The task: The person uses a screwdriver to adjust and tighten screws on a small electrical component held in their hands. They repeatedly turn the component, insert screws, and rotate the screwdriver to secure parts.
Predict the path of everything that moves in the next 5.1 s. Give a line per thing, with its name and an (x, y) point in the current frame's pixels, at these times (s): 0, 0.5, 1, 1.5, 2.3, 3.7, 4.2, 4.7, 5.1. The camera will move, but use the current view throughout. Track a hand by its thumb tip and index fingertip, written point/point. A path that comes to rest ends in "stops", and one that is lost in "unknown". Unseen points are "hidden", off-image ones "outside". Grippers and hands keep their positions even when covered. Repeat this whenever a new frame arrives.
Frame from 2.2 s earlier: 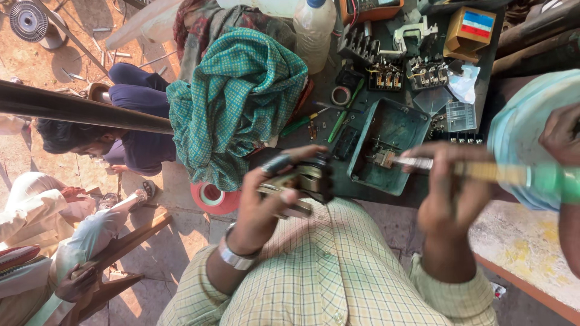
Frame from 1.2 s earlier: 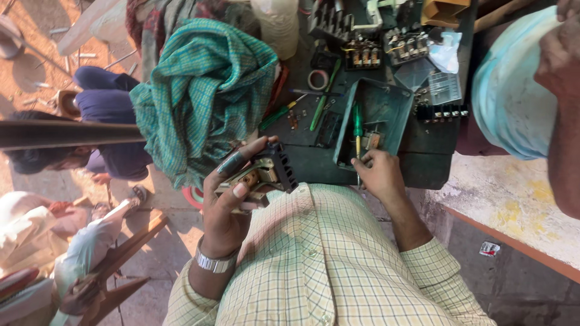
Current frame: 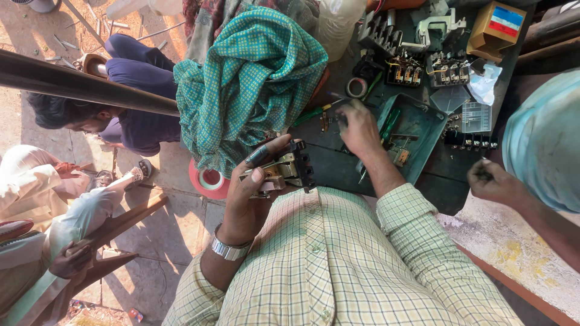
black and metal electrical contactor: (285, 169) (293, 166) (319, 164) (323, 172) (326, 167) (324, 179) (321, 170) (313, 167) (276, 163)
small metal screw: hidden (339, 117) (349, 155) (349, 157) hidden hidden hidden hidden hidden
left hand: (257, 170)/(284, 138) (265, 163)/(287, 134) (306, 166)/(324, 132) (324, 174)/(335, 140) (337, 178)/(350, 137) (337, 184)/(347, 155) (321, 171)/(334, 148) (314, 163)/(324, 137) (259, 155)/(273, 137)
right hand: (334, 120)/(333, 108) (335, 116)/(339, 109) (356, 162)/(361, 154) (356, 173)/(351, 161) (357, 170)/(355, 131) (349, 184)/(341, 147) (343, 172)/(347, 134) (363, 147)/(367, 123) (340, 133)/(337, 127)

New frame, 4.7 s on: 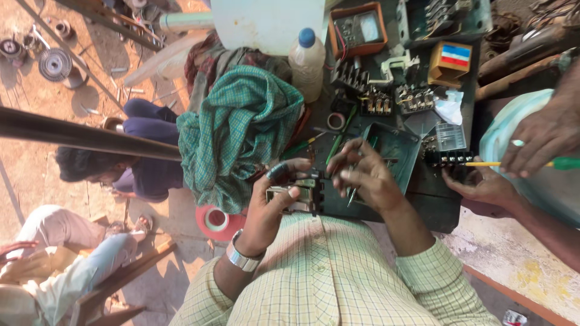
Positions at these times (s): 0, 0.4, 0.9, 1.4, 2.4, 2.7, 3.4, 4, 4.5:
black and metal electrical contactor: (297, 193) (265, 193) (263, 199) (269, 198) (282, 194) (287, 197) (280, 193) (295, 195) (298, 191)
green-handled screwdriver with worn yellow shaft: (363, 165) (363, 165) (363, 165) (363, 165) (363, 165) (363, 165) (363, 165) (367, 165) (395, 165)
left hand: (296, 189)/(305, 166) (249, 187)/(262, 170) (251, 193)/(263, 177) (257, 191)/(269, 176) (265, 173)/(285, 164) (266, 171)/(289, 164) (249, 175)/(283, 167) (264, 173)/(300, 173) (268, 174)/(304, 164)
right hand: (346, 173)/(347, 152) (329, 164)/(326, 159) (317, 166)/(321, 160) (320, 167)/(322, 161) (320, 191)/(308, 189) (322, 193)/(311, 190) (350, 165)/(344, 154) (362, 158)/(376, 143) (403, 164)/(415, 138)

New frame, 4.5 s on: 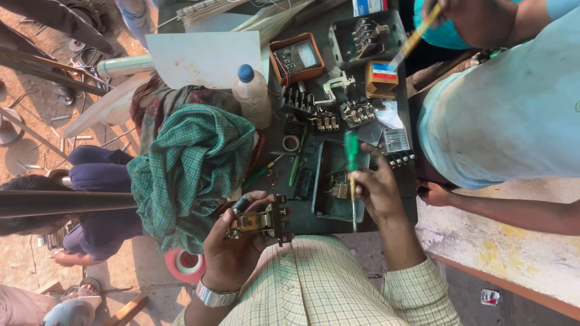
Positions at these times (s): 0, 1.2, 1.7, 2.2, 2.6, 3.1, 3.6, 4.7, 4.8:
black and metal electrical contactor: (261, 220) (256, 223) (255, 223) (258, 225) (258, 220) (244, 222) (226, 231) (220, 235) (221, 234)
green-handled screwdriver with worn yellow shaft: (352, 177) (392, 249) (379, 254) (370, 247) (386, 247) (391, 172) (291, 169) (283, 165) (283, 165)
left hand: (228, 209)/(263, 192) (231, 231)/(262, 195) (232, 227)/(261, 194) (246, 234)/(268, 198) (238, 228)/(264, 192) (228, 232)/(246, 195) (198, 249)/(216, 211) (192, 249)/(217, 216) (193, 246)/(217, 212)
right hand: (357, 175)/(364, 150) (344, 234)/(346, 218) (332, 237)/(333, 224) (319, 228)/(324, 223) (338, 230)/(339, 219) (354, 172)/(350, 174) (287, 182)/(293, 169) (271, 173)/(274, 169) (272, 170)/(274, 167)

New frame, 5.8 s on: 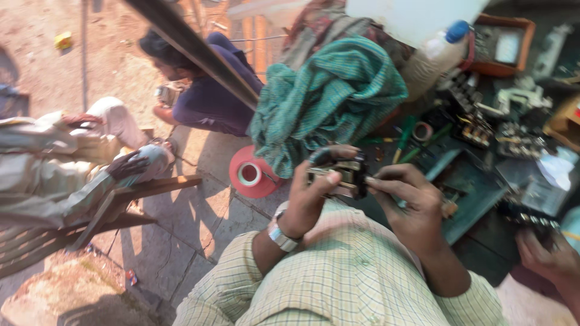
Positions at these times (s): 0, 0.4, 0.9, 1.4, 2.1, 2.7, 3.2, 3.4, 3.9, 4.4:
black and metal electrical contactor: (340, 177) (351, 179) (358, 173) (359, 177) (345, 190) (349, 188) (343, 191) (343, 186) (359, 186) (336, 176)
left hand: (335, 175)/(351, 155) (359, 179)/(364, 159) (360, 174)/(366, 161) (357, 178)/(366, 164) (338, 192)/(356, 176) (339, 187)/(349, 171) (329, 188)/(343, 171) (329, 183)/(346, 168) (352, 182)/(368, 166) (329, 166)/(344, 153)
right hand: (372, 190)/(372, 179) (381, 191)/(380, 178) (383, 187)/(380, 178) (383, 184)/(384, 170) (361, 214)/(360, 167) (365, 210)/(368, 162) (361, 215)/(361, 162) (358, 208)/(365, 161) (373, 201)/(381, 167) (398, 167)/(399, 160)

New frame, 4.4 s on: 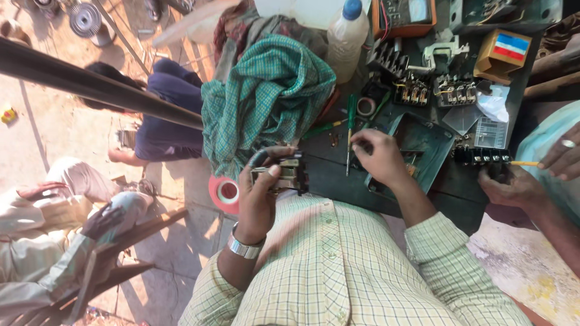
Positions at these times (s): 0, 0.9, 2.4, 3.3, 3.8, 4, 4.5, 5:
black and metal electrical contactor: (285, 174) (277, 183) (301, 176) (294, 176) (298, 177) (296, 177) (306, 173) (310, 174)
green-handled screwdriver with worn yellow shaft: (350, 132) (350, 132) (350, 132) (350, 132) (351, 130) (363, 131) (464, 209) (437, 235)
left hand: (275, 167)/(287, 150) (268, 178)/(276, 160) (281, 151)/(306, 146) (265, 153)/(291, 149) (271, 158)/(299, 150) (269, 159)/(295, 151) (280, 152)/(310, 145) (287, 155)/(317, 145)
right hand: (351, 146)/(351, 139) (342, 139)/(344, 134) (332, 190)/(321, 187) (385, 128)/(379, 120) (339, 130)/(350, 129) (352, 130)/(355, 133) (411, 195)/(392, 177) (373, 205)/(374, 196)

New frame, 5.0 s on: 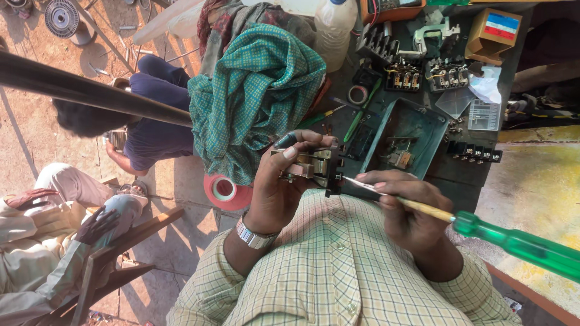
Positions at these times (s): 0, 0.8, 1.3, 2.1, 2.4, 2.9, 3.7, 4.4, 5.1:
black and metal electrical contactor: (314, 167) (316, 167) (320, 170) (292, 164) (293, 169) (293, 172) (297, 165) (306, 156) (306, 154)
green-handled screwdriver with worn yellow shaft: (455, 220) (445, 222) (428, 221) (392, 116) (360, 116) (358, 110) stops
left hand: (291, 148)/(319, 136) (289, 153)/(316, 136) (301, 162)/(323, 139) (268, 158)/(289, 139) (270, 164)/(289, 145) (270, 166)/(290, 148) (277, 160)/(294, 141) (285, 144)/(303, 133) (293, 145)/(305, 131)
right hand: (381, 194)/(381, 185) (374, 190)/(380, 186) (365, 188)/(375, 190) (380, 138)/(383, 141) (356, 131)/(364, 126) (340, 134)/(340, 129) (340, 173)/(341, 168) (337, 190)/(327, 176) (327, 180)/(331, 176)

